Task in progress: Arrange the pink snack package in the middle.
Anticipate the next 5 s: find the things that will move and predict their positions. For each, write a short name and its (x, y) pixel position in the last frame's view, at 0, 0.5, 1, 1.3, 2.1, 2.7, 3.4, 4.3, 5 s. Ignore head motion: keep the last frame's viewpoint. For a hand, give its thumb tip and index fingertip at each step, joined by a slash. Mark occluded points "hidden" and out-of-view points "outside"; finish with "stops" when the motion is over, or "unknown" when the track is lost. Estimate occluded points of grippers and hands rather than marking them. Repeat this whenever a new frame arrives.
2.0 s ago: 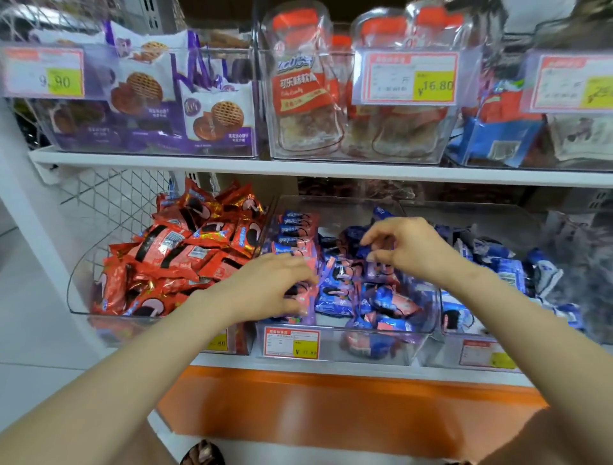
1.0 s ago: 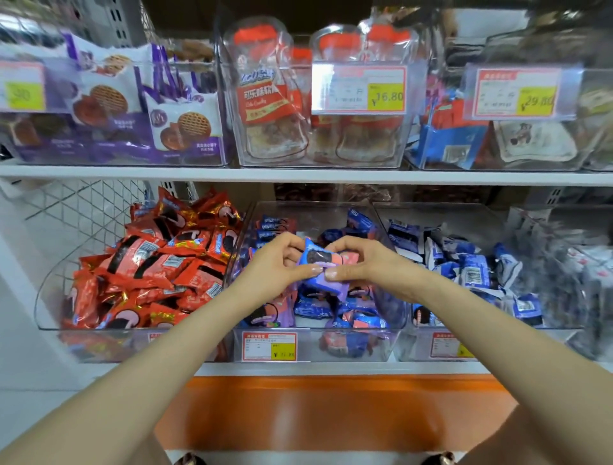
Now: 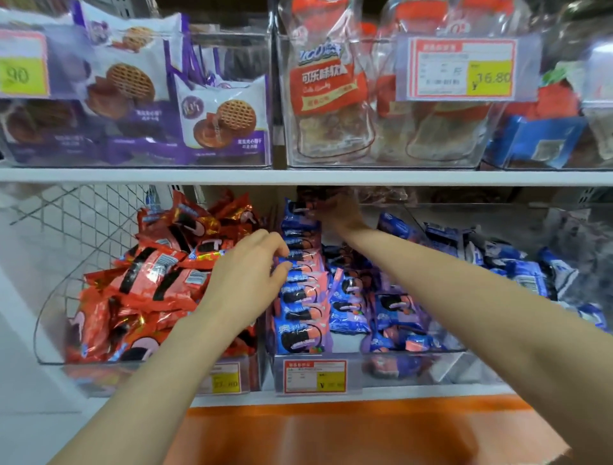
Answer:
pink and blue cookie packet: (349, 319) (349, 319) (349, 319) (349, 319) (349, 319) (348, 323) (345, 292) (344, 292) (347, 297)
left hand: (290, 254)/(288, 247) (312, 261)/(311, 258) (314, 258)/(312, 256) (310, 261)/(311, 259) (310, 262)/(309, 260) (314, 268)/(312, 265) (313, 269)/(311, 266) (319, 271)/(315, 268) (338, 266)/(341, 270)
right hand: (306, 211)/(320, 214) (348, 297)/(353, 272) (348, 287)/(345, 267) (350, 289)/(345, 251) (339, 285)/(343, 253) (344, 328)/(355, 307) (348, 296)/(344, 260) (346, 290)/(339, 269) (401, 251)/(406, 231)

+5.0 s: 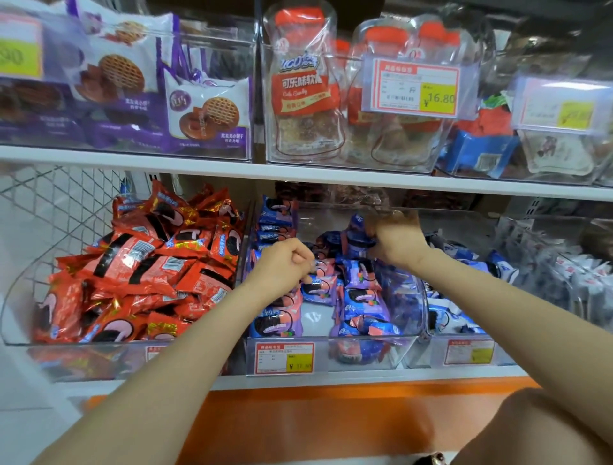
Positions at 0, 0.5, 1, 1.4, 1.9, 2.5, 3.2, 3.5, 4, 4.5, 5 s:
pink and blue cookie packet: (360, 240) (321, 254) (302, 251) (259, 235) (263, 232) (264, 236) (268, 237) stops
pink and blue cookie packet: (357, 223) (357, 223) (338, 233) (329, 238) (330, 212) (354, 233) stops
pink and blue cookie packet: (358, 272) (358, 272) (358, 272) (358, 272) (358, 272) (363, 275) (367, 278) (343, 258) (320, 296) stops
left hand: (310, 258)/(313, 262) (319, 257)/(311, 250) (301, 258)/(292, 242) (257, 238)/(242, 222) (262, 235)/(245, 218) (264, 239)/(250, 225) (268, 241)/(252, 224) (268, 242)/(253, 229) stops
right hand: (369, 249)/(374, 230) (357, 259)/(346, 253) (348, 232)/(344, 226) (324, 248)/(331, 229) (331, 205)/(341, 205) (365, 283)/(358, 261) (374, 283)/(354, 265) (348, 267)/(333, 248) (321, 297)/(316, 275) (321, 298)/(318, 278) (324, 301)/(321, 282)

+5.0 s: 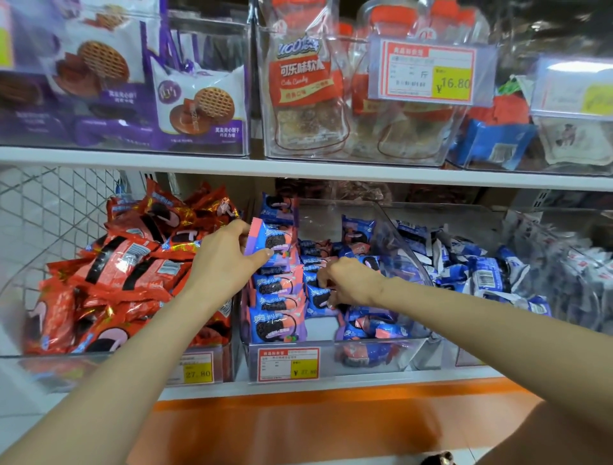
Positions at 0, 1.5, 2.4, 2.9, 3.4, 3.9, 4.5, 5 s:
pink and blue cookie packet: (271, 240) (278, 241) (277, 242) (302, 245) (302, 244) (297, 244) stops
pink and blue cookie packet: hidden (336, 294) (325, 317) (333, 311) stops
pink and blue cookie packet: hidden hidden hidden (369, 299) (358, 278) (336, 319) (328, 323) (327, 322)
left hand: (271, 246)/(254, 231) (279, 245)/(262, 229) (277, 247)/(261, 226) (303, 253)/(292, 236) (304, 250)/(292, 233) (299, 251)/(285, 233) stops
right hand: (328, 301)/(325, 282) (340, 301)/(337, 275) (328, 309)/(325, 292) (371, 293)/(365, 278) (363, 289)/(375, 273) (341, 326)/(345, 304) (329, 326)/(316, 292) (325, 327)/(321, 293)

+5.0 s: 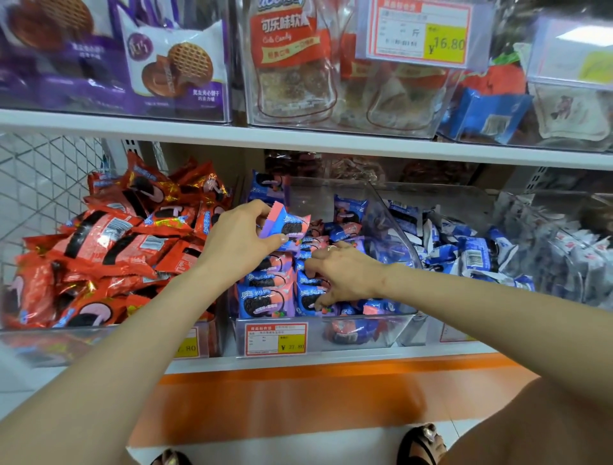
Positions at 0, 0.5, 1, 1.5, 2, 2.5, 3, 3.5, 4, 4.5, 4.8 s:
pink and blue cookie packet: (285, 224) (286, 225) (291, 228) (291, 217) (290, 218) (287, 218) (288, 219) (286, 220) (286, 221) (287, 219) (309, 232)
pink and blue cookie packet: (376, 307) (376, 307) (376, 307) (361, 277) (342, 255) (329, 294) (323, 304) (313, 308) (321, 312) stops
pink and blue cookie packet: (354, 331) (354, 331) (354, 331) (354, 331) (354, 331) (354, 331) (354, 331) (354, 331) (366, 330) (362, 284) (361, 281)
left hand: (287, 231)/(274, 209) (289, 232)/(274, 209) (290, 237)/(280, 218) (287, 224)/(271, 196) (285, 224)/(280, 201) (284, 222)/(278, 200) (285, 224)/(280, 201) (285, 224)/(280, 201) (286, 225)/(279, 202) (287, 227)/(274, 201) (303, 243)/(296, 223)
right hand: (313, 305)/(310, 272) (311, 302)/(305, 266) (387, 281)/(351, 291) (370, 286)/(357, 269) (345, 258)/(353, 239) (329, 306)/(329, 292) (328, 313)/(314, 297) (317, 309)/(307, 297) (383, 329)/(366, 315) (367, 272)/(366, 256) (316, 236)/(303, 221)

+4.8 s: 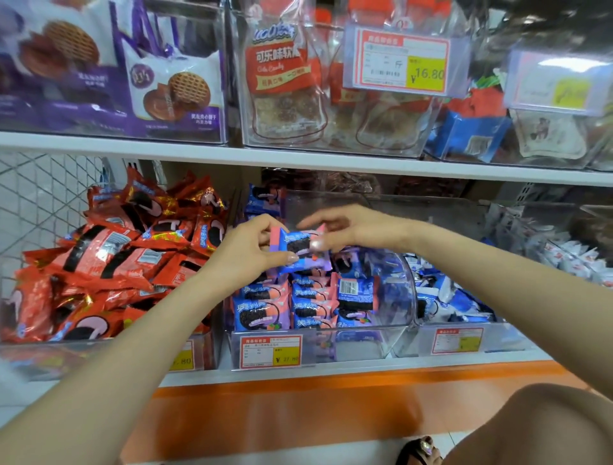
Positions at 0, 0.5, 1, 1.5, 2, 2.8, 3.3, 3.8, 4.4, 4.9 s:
pink and blue cookie packet: (265, 200) (265, 200) (265, 200) (265, 200) (265, 200) (265, 200) (265, 200) (265, 200) (306, 233) (310, 223)
pink and blue cookie packet: (301, 247) (358, 243) (379, 230) (383, 230) (378, 224) (299, 223) (299, 223) (297, 227) hidden hidden
left hand: (297, 256)/(290, 237) (309, 300)/(312, 290) (311, 305)/(319, 298) (314, 298)/(327, 281) (315, 291)/(328, 283) (274, 257)/(281, 246) (277, 261)/(284, 252) (277, 260)/(284, 252) (306, 234)/(289, 215) (264, 225)/(273, 225)
right hand: (309, 249)/(297, 235) (356, 252)/(351, 238) (369, 241)/(364, 223) (372, 241)/(370, 223) (365, 231)/(369, 207) (308, 220)/(291, 201) (306, 224)/(289, 203) (260, 196)/(277, 187) (312, 242)/(313, 221) (321, 230)/(320, 210)

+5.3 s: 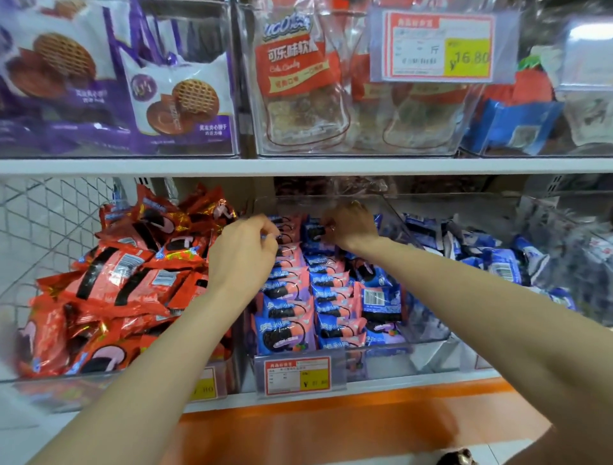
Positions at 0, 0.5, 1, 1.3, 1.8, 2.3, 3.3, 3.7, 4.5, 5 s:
pink and blue cookie packet: hidden hidden (359, 223) (366, 207) (339, 220) (345, 238) (330, 244) (330, 241) (334, 245) (337, 247)
left hand: (265, 229)/(275, 228) (286, 244)/(294, 247) (310, 239)/(314, 234) (313, 230)/(314, 221) (341, 224)/(332, 219) (333, 231)/(327, 221) (326, 247)/(322, 228) (328, 249)/(322, 219) (373, 246)/(358, 236) (338, 242)/(339, 234)
right hand: (320, 235)/(323, 222) (321, 233)/(322, 215) (360, 223)/(368, 213) (360, 209)/(371, 203) (343, 217)/(344, 207) (353, 221)/(351, 214) (415, 212)/(416, 207) (413, 223)/(406, 222) (427, 225)/(423, 226) (421, 232)/(418, 232)

